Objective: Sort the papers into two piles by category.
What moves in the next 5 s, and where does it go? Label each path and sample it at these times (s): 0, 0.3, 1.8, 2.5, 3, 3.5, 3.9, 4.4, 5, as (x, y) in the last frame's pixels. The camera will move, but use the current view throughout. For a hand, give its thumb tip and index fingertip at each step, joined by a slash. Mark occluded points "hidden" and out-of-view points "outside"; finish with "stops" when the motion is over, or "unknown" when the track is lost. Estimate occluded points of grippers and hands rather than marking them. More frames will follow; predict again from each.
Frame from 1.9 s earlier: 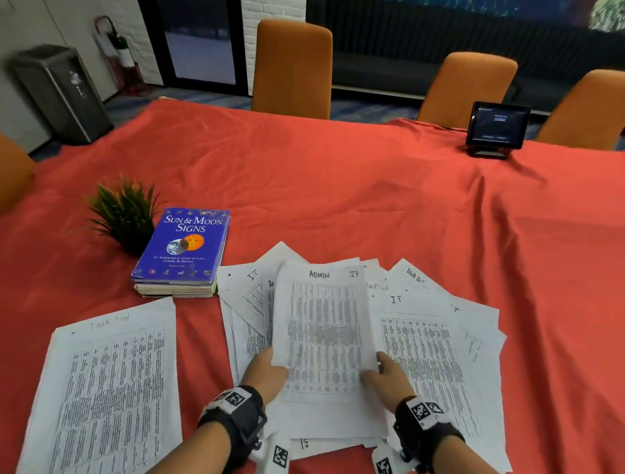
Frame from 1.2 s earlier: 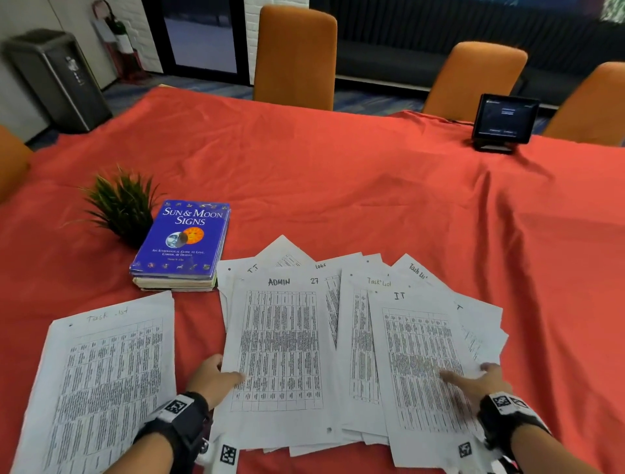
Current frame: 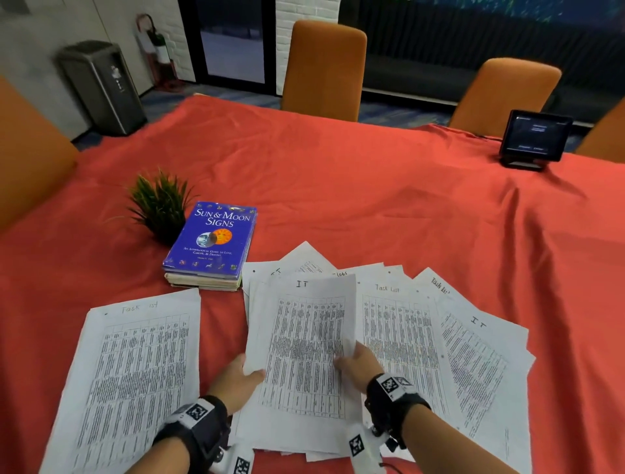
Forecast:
bunch of printed sheets headed ADMIN and IT: (301, 360) (303, 339) (294, 291) (294, 282) (171, 339) (141, 391) (137, 395) (133, 395) (129, 385)
left hand: (265, 370)/(261, 362) (263, 351)/(263, 333) (236, 264)/(230, 244) (244, 302)/(247, 286) (101, 340)/(109, 333) (73, 394)/(80, 386) (67, 395)/(72, 388) (76, 400)/(68, 383) (244, 346)/(248, 342)
right hand: (335, 358)/(340, 351) (337, 330)/(356, 323) (355, 269)/(348, 266) (338, 297)/(328, 289) (239, 337)/(232, 322) (199, 381)/(198, 355) (196, 380)/(195, 363) (178, 388)/(178, 350) (351, 346)/(367, 328)

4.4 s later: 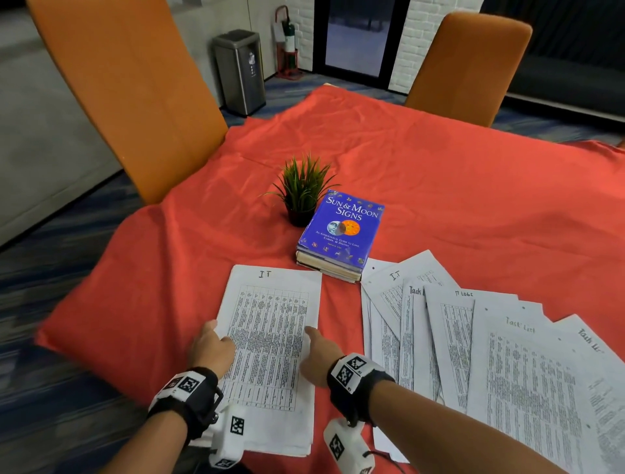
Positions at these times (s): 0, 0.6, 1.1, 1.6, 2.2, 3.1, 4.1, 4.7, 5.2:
bunch of printed sheets with yellow Task List heading: (527, 386) (527, 386) (512, 402) (507, 388) (442, 389) (439, 397) (441, 397) (450, 407) (503, 331)
left hand: (224, 341)/(216, 324) (370, 341)/(375, 339) (451, 380)/(451, 377) (433, 370)/(443, 378) (405, 375)/(410, 376) (397, 381)/(405, 372) (399, 379)/(405, 372) (409, 375)/(411, 370) (444, 319)/(455, 308)
right hand: (309, 361)/(307, 325) (479, 377)/(497, 363) (550, 432)/(578, 437) (579, 424)/(571, 415) (514, 412)/(519, 404) outside (616, 409)/(603, 398) (507, 382)/(501, 382) (579, 321)/(579, 312)

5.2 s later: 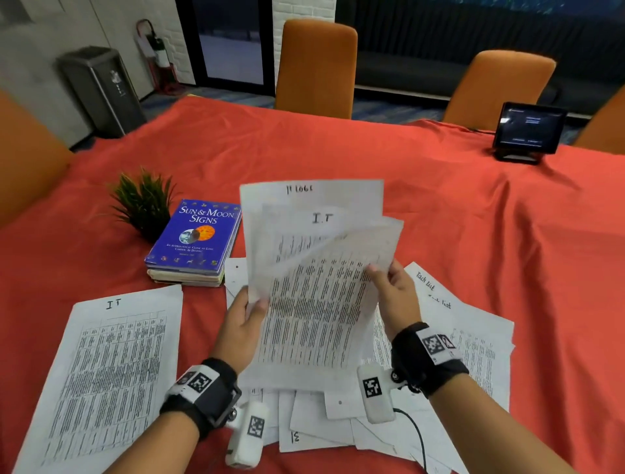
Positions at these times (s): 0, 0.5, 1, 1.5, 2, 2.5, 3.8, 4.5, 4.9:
bunch of printed sheets with yellow Task List heading: (317, 293) (312, 283) (314, 278) (240, 299) (117, 388) (122, 390) (112, 373) stops
bunch of printed sheets headed IT LOGS: (353, 321) (353, 321) (353, 321) (353, 321) (353, 321) (353, 321) (353, 321) (388, 334) (397, 345)
left hand: (267, 298)/(272, 285) (253, 270)/(241, 250) (259, 271)/(258, 255) (178, 302)/(183, 288) (48, 383)/(60, 374) (51, 387)/(41, 385) (310, 377)/(310, 373) (314, 357)/(309, 328) (324, 371)/(322, 351)
right hand: (369, 267)/(365, 259) (374, 270)/(369, 264) (365, 276)/(357, 260) (309, 279)/(303, 278) (300, 324)/(295, 323) (309, 333)/(306, 332) (393, 371)/(418, 368) (425, 368)/(421, 387) (417, 398)/(416, 405)

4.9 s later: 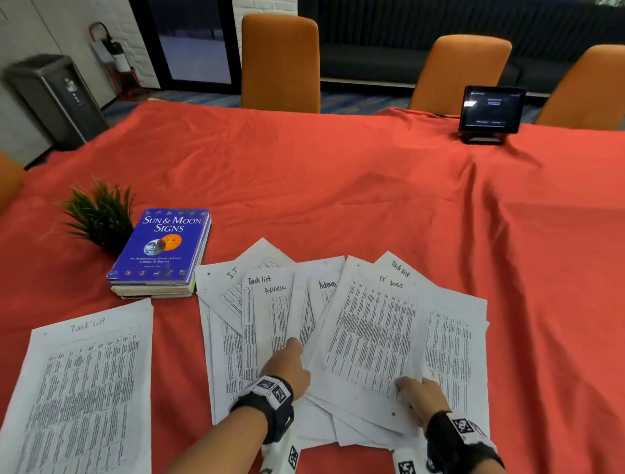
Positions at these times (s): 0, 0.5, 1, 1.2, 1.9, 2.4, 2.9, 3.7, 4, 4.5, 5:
bunch of printed sheets headed IT LOGS: (369, 337) (365, 352) (397, 337) (396, 357) (365, 357) (341, 347) (296, 268) (244, 297) (246, 301) (180, 317) (64, 405)
left hand: (305, 370)/(301, 350) (308, 365)/(311, 357) (324, 364)/(333, 356) (336, 361)/(338, 357) (325, 354)/(323, 344) (308, 337)/(301, 329) (240, 290)/(235, 268) (198, 300)/(184, 270) (208, 313)/(203, 292) (139, 321)/(143, 304) (11, 414)/(29, 395)
right hand: (398, 386)/(397, 393) (387, 405)/(390, 416) (412, 346)/(441, 351) (432, 351)/(432, 350) (407, 343)/(400, 343) (377, 328)/(371, 329) (349, 288)/(351, 269) (318, 293)/(309, 274) (310, 307)/(306, 285) (255, 305)/(254, 298) (266, 359)/(261, 356)

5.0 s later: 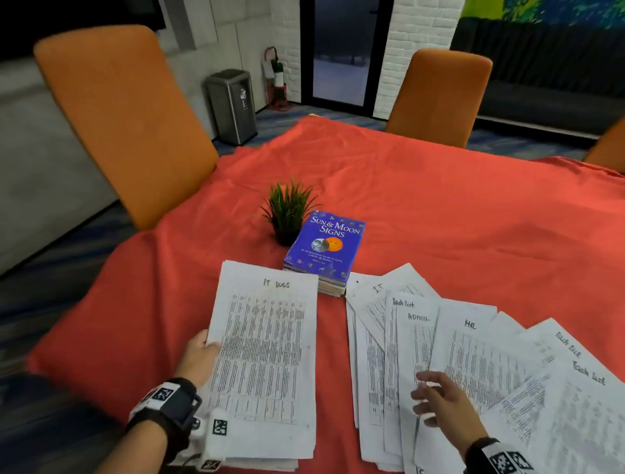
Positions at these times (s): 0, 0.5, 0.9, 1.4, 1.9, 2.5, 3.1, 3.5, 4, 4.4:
bunch of printed sheets headed IT LOGS: (262, 357) (251, 366) (251, 367) (266, 349) stops
bunch of printed sheets headed Task list and HR: (581, 420) (581, 420) (581, 420) (581, 420) (581, 420) outside outside outside (538, 405) (496, 400)
left hand: (217, 346)/(226, 336) (205, 352)/(213, 345) (214, 355)/(212, 339) (246, 338)/(243, 315) (411, 395)/(405, 387) (427, 409)/(424, 409) (416, 384)/(415, 391) (434, 390)/(422, 353) (445, 376)/(445, 373) (414, 378)/(413, 387)
right hand: (422, 386)/(416, 381) (435, 410)/(429, 407) (435, 412)/(430, 410) (451, 414)/(447, 410) (501, 460)/(505, 453) outside outside outside (547, 440)/(548, 439) outside

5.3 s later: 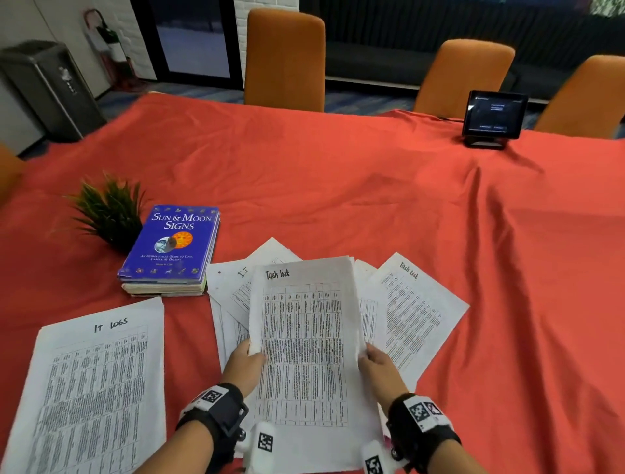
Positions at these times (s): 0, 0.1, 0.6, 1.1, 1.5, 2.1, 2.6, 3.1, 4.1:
bunch of printed sheets headed Task list and HR: (308, 360) (299, 360) (289, 365) (289, 365) (291, 363) (290, 348) (299, 220) (285, 290) (277, 294)
left hand: (261, 358)/(269, 347) (252, 363)/(262, 348) (244, 369)/(257, 355) (246, 370)/(260, 357) (248, 369)/(258, 352) (260, 343)/(244, 328) (254, 250)/(240, 229) (249, 284)/(243, 266) (233, 267)/(230, 254)
right hand: (359, 359)/(346, 357) (358, 359)/(349, 347) (372, 354)/(366, 352) (341, 337)/(354, 332) (331, 345)/(337, 334) (335, 345)/(337, 338) (342, 243)/(343, 230) (337, 271)/(337, 259) (350, 270)/(344, 276)

